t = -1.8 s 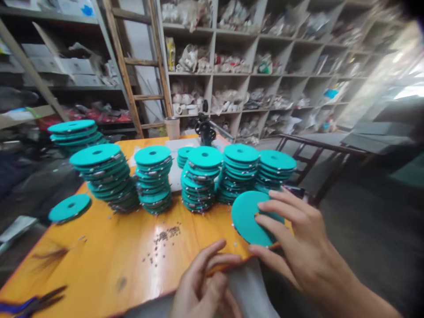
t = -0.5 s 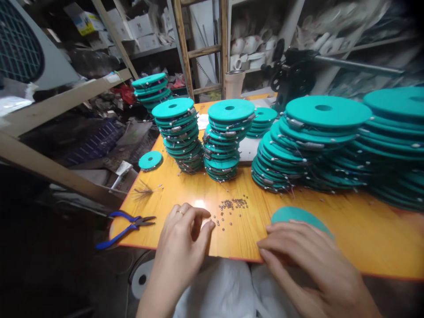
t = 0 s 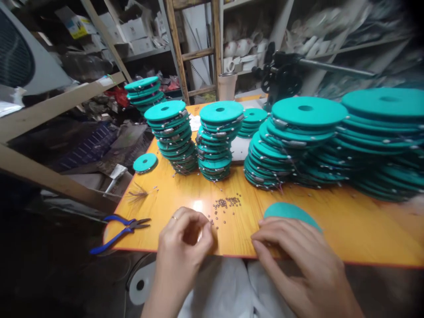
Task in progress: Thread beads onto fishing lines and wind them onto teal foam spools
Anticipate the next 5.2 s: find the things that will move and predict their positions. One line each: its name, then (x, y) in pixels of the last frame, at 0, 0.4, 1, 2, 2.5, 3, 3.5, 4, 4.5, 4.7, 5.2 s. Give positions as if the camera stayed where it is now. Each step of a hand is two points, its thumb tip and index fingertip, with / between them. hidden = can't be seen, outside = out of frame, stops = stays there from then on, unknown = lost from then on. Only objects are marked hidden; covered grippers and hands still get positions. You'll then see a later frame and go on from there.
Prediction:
left hand: (208, 223)/(209, 231) (258, 234)/(254, 237) (259, 235)/(252, 237) (251, 237)/(250, 241) (255, 236)/(241, 244) (278, 247)/(286, 249) (271, 244)/(278, 248) (272, 245)/(280, 250) (270, 244)/(280, 247) stops
right hand: (263, 239)/(261, 245) (276, 235)/(271, 241) (274, 238)/(270, 243) (276, 238)/(265, 241) (279, 248)/(268, 234) (293, 243)/(287, 245) (298, 246)/(293, 253) stops

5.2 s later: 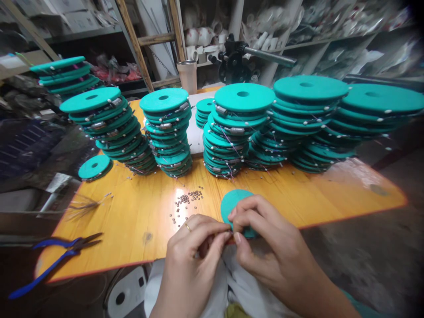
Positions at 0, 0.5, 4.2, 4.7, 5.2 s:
teal foam spool: (238, 208) (236, 208) hidden hidden (294, 200)
blue-handled pliers: (70, 248) (70, 248) hidden (187, 109) hidden

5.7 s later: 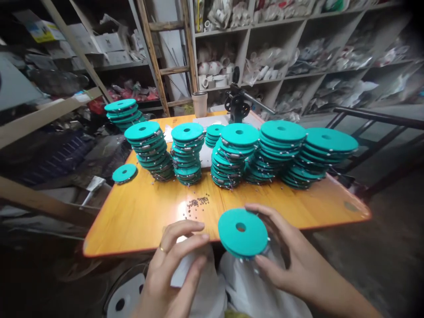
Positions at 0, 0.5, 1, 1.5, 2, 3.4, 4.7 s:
teal foam spool: (242, 231) (236, 247) (231, 224) (238, 209) (239, 208) (240, 216) (250, 217)
left hand: (197, 257)/(208, 241) (230, 268)/(237, 266) (226, 231)/(231, 235) (229, 203)/(237, 206) (237, 206)/(243, 207) (236, 213)/(241, 213) (242, 204)/(247, 206)
right hand: (249, 247)/(246, 207) (237, 260)/(240, 219) (226, 238)/(233, 200) (233, 230)/(237, 191) (231, 233)/(238, 193) (251, 211)/(238, 206) (264, 212)/(258, 202)

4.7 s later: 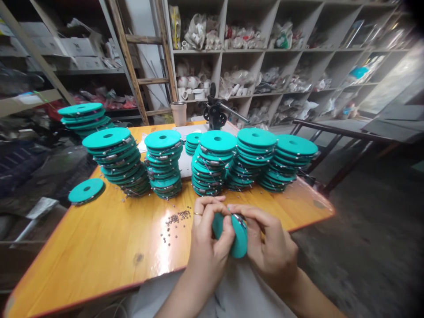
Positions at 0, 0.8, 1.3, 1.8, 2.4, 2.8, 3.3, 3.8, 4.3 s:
teal foam spool: (233, 235) (228, 242) (227, 242) (228, 242) (227, 245) (225, 245) (229, 242) (229, 240) (226, 249)
left hand: (225, 216)/(230, 218) (227, 229)/(229, 233) (227, 229)/(229, 235) (228, 228)/(228, 234) (229, 231)/(228, 235) (230, 232)/(229, 235) (228, 238)/(231, 240) (231, 237)/(234, 240) (240, 244)/(229, 223)
right hand: (247, 223)/(241, 213) (250, 233)/(231, 229) (250, 234)/(230, 232) (253, 246)/(230, 232) (251, 231)/(231, 230) (253, 244)/(228, 233) (249, 263)/(235, 230) (247, 267)/(235, 226) (249, 262)/(231, 230)

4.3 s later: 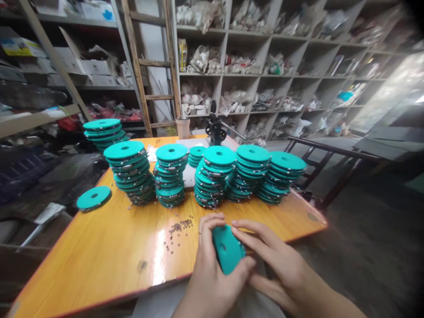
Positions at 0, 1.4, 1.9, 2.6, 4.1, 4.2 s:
teal foam spool: (228, 248) (93, 237) stops
teal foam spool: (287, 161) hidden (228, 238) (219, 230) (221, 229) (222, 229)
left hand: (240, 249)/(230, 229) (126, 245)/(124, 223) (196, 252)/(204, 250) (190, 262)/(197, 266) (181, 250)/(184, 257) (196, 248)/(196, 256)

